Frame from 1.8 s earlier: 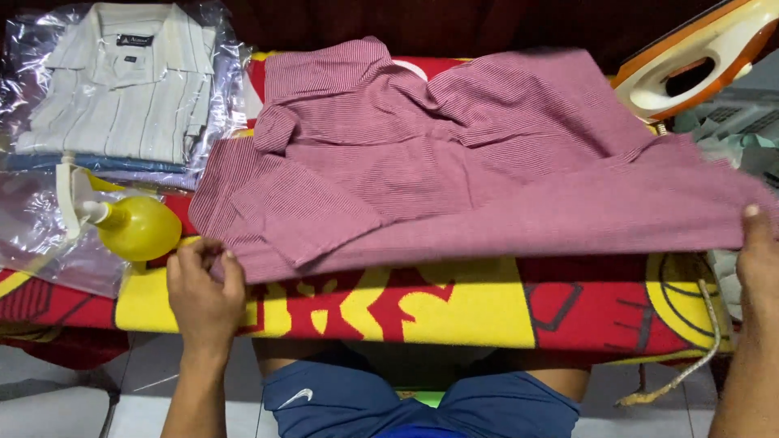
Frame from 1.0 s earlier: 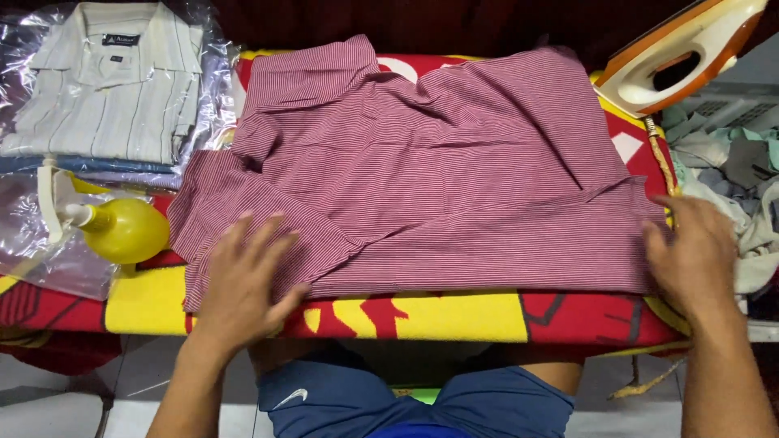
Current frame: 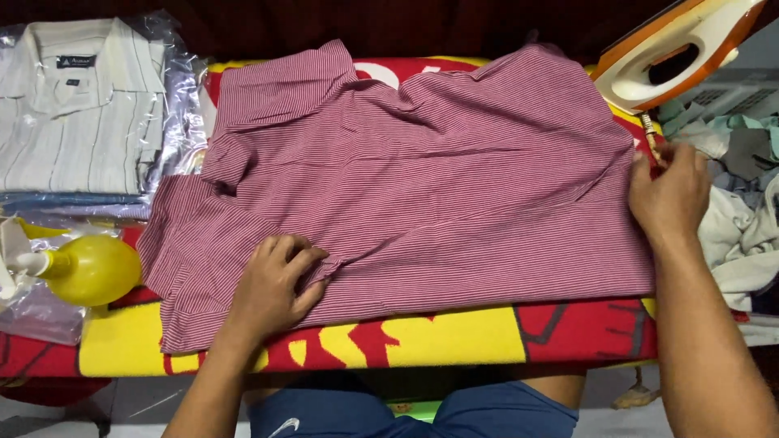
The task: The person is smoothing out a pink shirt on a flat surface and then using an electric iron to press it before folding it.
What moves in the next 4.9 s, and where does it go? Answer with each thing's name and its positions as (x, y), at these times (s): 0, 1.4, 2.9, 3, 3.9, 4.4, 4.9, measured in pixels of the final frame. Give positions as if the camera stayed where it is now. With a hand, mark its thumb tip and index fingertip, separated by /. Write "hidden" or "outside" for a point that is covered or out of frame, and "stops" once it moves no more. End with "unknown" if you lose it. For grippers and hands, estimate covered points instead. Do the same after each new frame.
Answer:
pink striped shirt: (408, 192) (405, 206) (422, 185) (421, 187) (414, 187) (409, 194) (410, 193)
left hand: (324, 280)/(322, 250) (290, 380)/(302, 342) (193, 313)/(168, 289) (182, 311)/(158, 291) (194, 318)/(176, 275) (180, 320)/(166, 298) (270, 309)/(260, 263)
right hand: (640, 160)/(662, 158) (678, 329)/(667, 297) (684, 255)/(693, 262) (698, 253)/(703, 256) (685, 260)/(691, 253) (678, 269)/(696, 268) (630, 222)/(632, 197)

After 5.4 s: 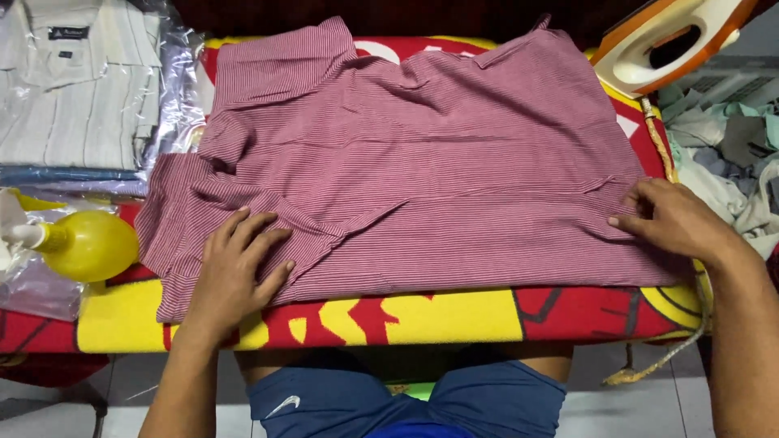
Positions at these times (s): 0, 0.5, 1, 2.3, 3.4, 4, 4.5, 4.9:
pink striped shirt: (409, 173) (409, 173) (410, 174) (406, 172) (415, 161) stops
left hand: (292, 267)/(286, 232) (233, 267)/(255, 228) (216, 240)/(172, 203) (263, 247)/(246, 241) (334, 180)/(310, 167) (243, 232)/(197, 208) (210, 231)/(193, 234) (211, 230)/(176, 217)
right hand: (618, 221)/(637, 220) (610, 185)/(627, 174) (399, 274)/(402, 248) (276, 220)/(265, 147) (399, 201)/(408, 171) (565, 175)/(574, 159) (589, 172)/(618, 179) (608, 167)/(654, 175)

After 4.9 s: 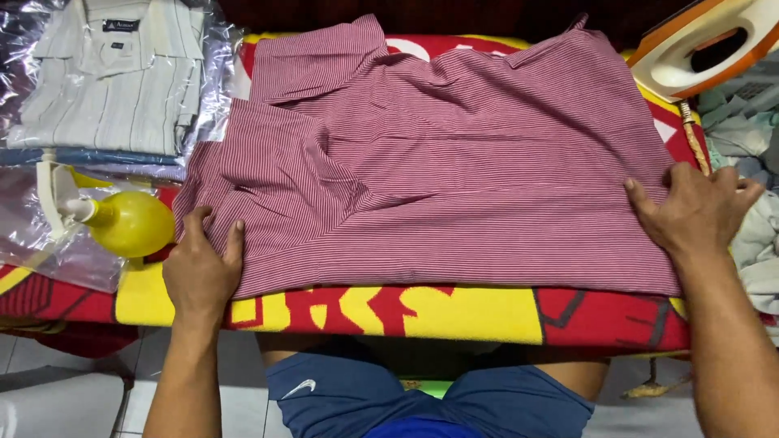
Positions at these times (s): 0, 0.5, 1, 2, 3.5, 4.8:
pink striped shirt: (438, 164) (436, 183) (449, 179) (450, 172) (438, 176) (437, 172)
left hand: (236, 226)/(205, 212) (339, 316)/(328, 269) (251, 302)/(260, 271) (427, 246)/(410, 201) (348, 252)/(330, 199) (329, 244)/(306, 191)
right hand: (632, 178)/(680, 188) (530, 309)/(549, 254) (642, 296)/(633, 257) (434, 240)/(445, 200) (588, 236)/(617, 197) (665, 202)/(667, 191)

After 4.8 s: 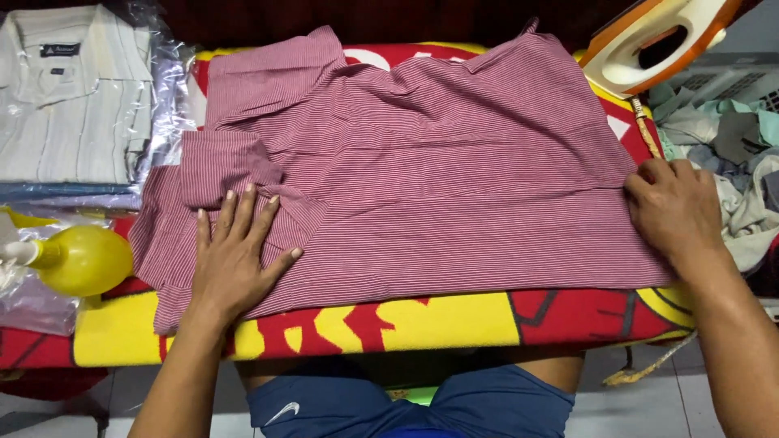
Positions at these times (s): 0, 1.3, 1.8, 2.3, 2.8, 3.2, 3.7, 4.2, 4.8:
left hand: (301, 253)/(274, 199) (309, 280)/(304, 245) (296, 282)/(273, 242) (268, 292)/(202, 250) (204, 300)/(145, 274) (191, 299)/(138, 246) (181, 306)/(150, 263) (277, 225)/(276, 201) (307, 119)/(295, 121)
right hand: (633, 191)/(635, 180) (384, 214)/(393, 190) (265, 152)/(279, 123) (278, 102)/(295, 104) (336, 163)/(360, 168) (333, 201)/(344, 196) (337, 194)/(353, 177) (388, 228)/(394, 213) (379, 271)/(372, 223)

